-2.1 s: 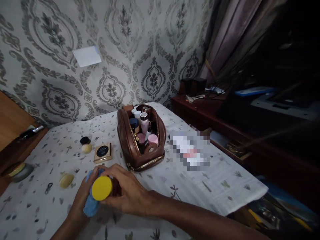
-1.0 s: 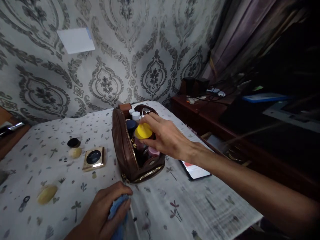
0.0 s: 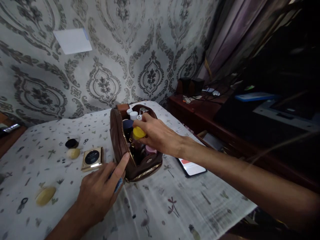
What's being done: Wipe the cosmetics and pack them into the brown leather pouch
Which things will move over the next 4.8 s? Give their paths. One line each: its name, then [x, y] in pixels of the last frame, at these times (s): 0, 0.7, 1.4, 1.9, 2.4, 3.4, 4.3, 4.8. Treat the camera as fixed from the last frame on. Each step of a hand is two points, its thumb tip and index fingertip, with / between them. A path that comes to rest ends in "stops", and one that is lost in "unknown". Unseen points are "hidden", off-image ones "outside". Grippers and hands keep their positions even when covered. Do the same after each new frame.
blue cloth: [118, 185] [119, 185] [118, 185] [114, 169] [115, 173] [86, 168] [67, 194] [79, 201]
square gold compact: [93, 159] [93, 159] [93, 159] [93, 159] [93, 159] [93, 159] [88, 176] [98, 178]
left hand: [121, 172]/[129, 156] [122, 172]/[129, 155] [121, 173]/[128, 155] [113, 174]/[127, 156] [120, 172]/[128, 157] [89, 157]/[91, 150] [69, 171]/[78, 175] [83, 181]/[88, 181]
right hand: [140, 138]/[133, 129] [141, 139]/[135, 132] [138, 139]/[144, 147] unknown

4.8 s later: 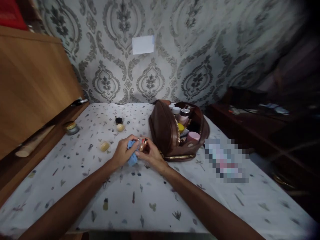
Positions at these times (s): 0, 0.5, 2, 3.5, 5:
blue cloth: [133, 153] [130, 148] [127, 152] [126, 151] [128, 146]
square gold compact: [143, 145] [136, 149] [138, 149] [135, 148] [138, 149]
left hand: [137, 141]/[138, 144] [130, 135]/[131, 132] [131, 139]/[132, 141] [129, 138]/[128, 142] [133, 146]/[135, 141]
right hand: [133, 152]/[138, 137] [133, 161]/[133, 139] [135, 150]/[135, 144] [137, 150]/[136, 145] [137, 150]/[133, 142]

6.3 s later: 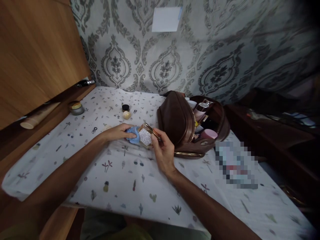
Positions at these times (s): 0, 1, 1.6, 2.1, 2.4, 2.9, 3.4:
blue cloth: [133, 136] [134, 131] [136, 137] [128, 126] [135, 129] [130, 132] [130, 132]
square gold compact: [147, 135] [147, 140] [151, 136] [141, 135] [143, 140] [224, 118] [225, 85]
left hand: [137, 137]/[138, 137] [139, 129]/[136, 132] [143, 141]/[140, 141] [137, 128]/[131, 129] [139, 133]/[138, 131] [164, 107]/[171, 100] [171, 103]/[184, 106]
right hand: [152, 136]/[152, 129] [144, 140]/[146, 131] [151, 134]/[152, 131] [147, 137]/[147, 135] [146, 144]/[147, 141] [239, 118]/[230, 119] [233, 77]/[235, 83]

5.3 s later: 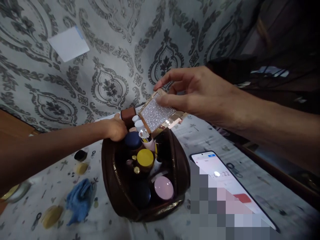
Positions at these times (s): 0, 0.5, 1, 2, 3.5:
square gold compact: [159, 113] [166, 115] [168, 116] [126, 124] hidden
brown leather pouch: [145, 169] [145, 169] [145, 169] [140, 171] [130, 175]
right hand: [157, 100]/[154, 94] [165, 103]/[161, 97] [167, 103]/[163, 96] [121, 118]/[121, 113] unknown

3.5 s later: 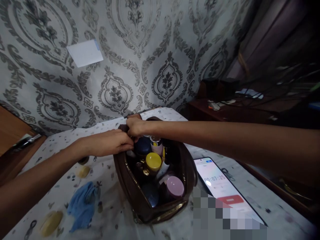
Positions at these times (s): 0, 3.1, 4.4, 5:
frosted jar with gold lid: [2, 196] [2, 196] hidden [52, 213]
left hand: [134, 147]/[126, 155] [39, 239]/[56, 224] unknown

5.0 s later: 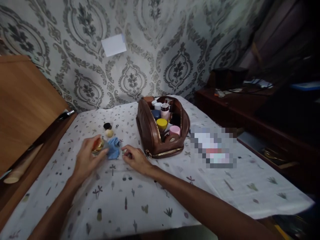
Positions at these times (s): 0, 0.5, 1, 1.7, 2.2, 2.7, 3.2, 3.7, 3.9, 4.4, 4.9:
blue cloth: [114, 148] [115, 146] [116, 144] [114, 145] [114, 144] [121, 149] [113, 143] [116, 149] [117, 151] [115, 147] [116, 151]
frosted jar with gold lid: [99, 146] [120, 138] [112, 152] [90, 160] [98, 156] [97, 159] [93, 161] [90, 163] [91, 163] [76, 170] [87, 170]
left hand: [107, 147]/[102, 135] [125, 140]/[124, 128] [110, 145]/[115, 137] [112, 147]/[116, 143] [114, 147]/[114, 137] [121, 153]/[124, 143] [116, 144]/[116, 144] [117, 150]/[122, 144] [119, 154]/[123, 146] [116, 148]/[118, 150] [117, 154]/[122, 148]
right hand: [123, 156]/[119, 151] [128, 150]/[129, 136] [123, 157]/[122, 142] [126, 157]/[126, 138] [126, 155]/[130, 142] [128, 159]/[124, 145] [124, 161]/[123, 146] [122, 162]/[123, 147] [122, 161]/[123, 146] [124, 160]/[120, 150] [123, 160]/[126, 153]

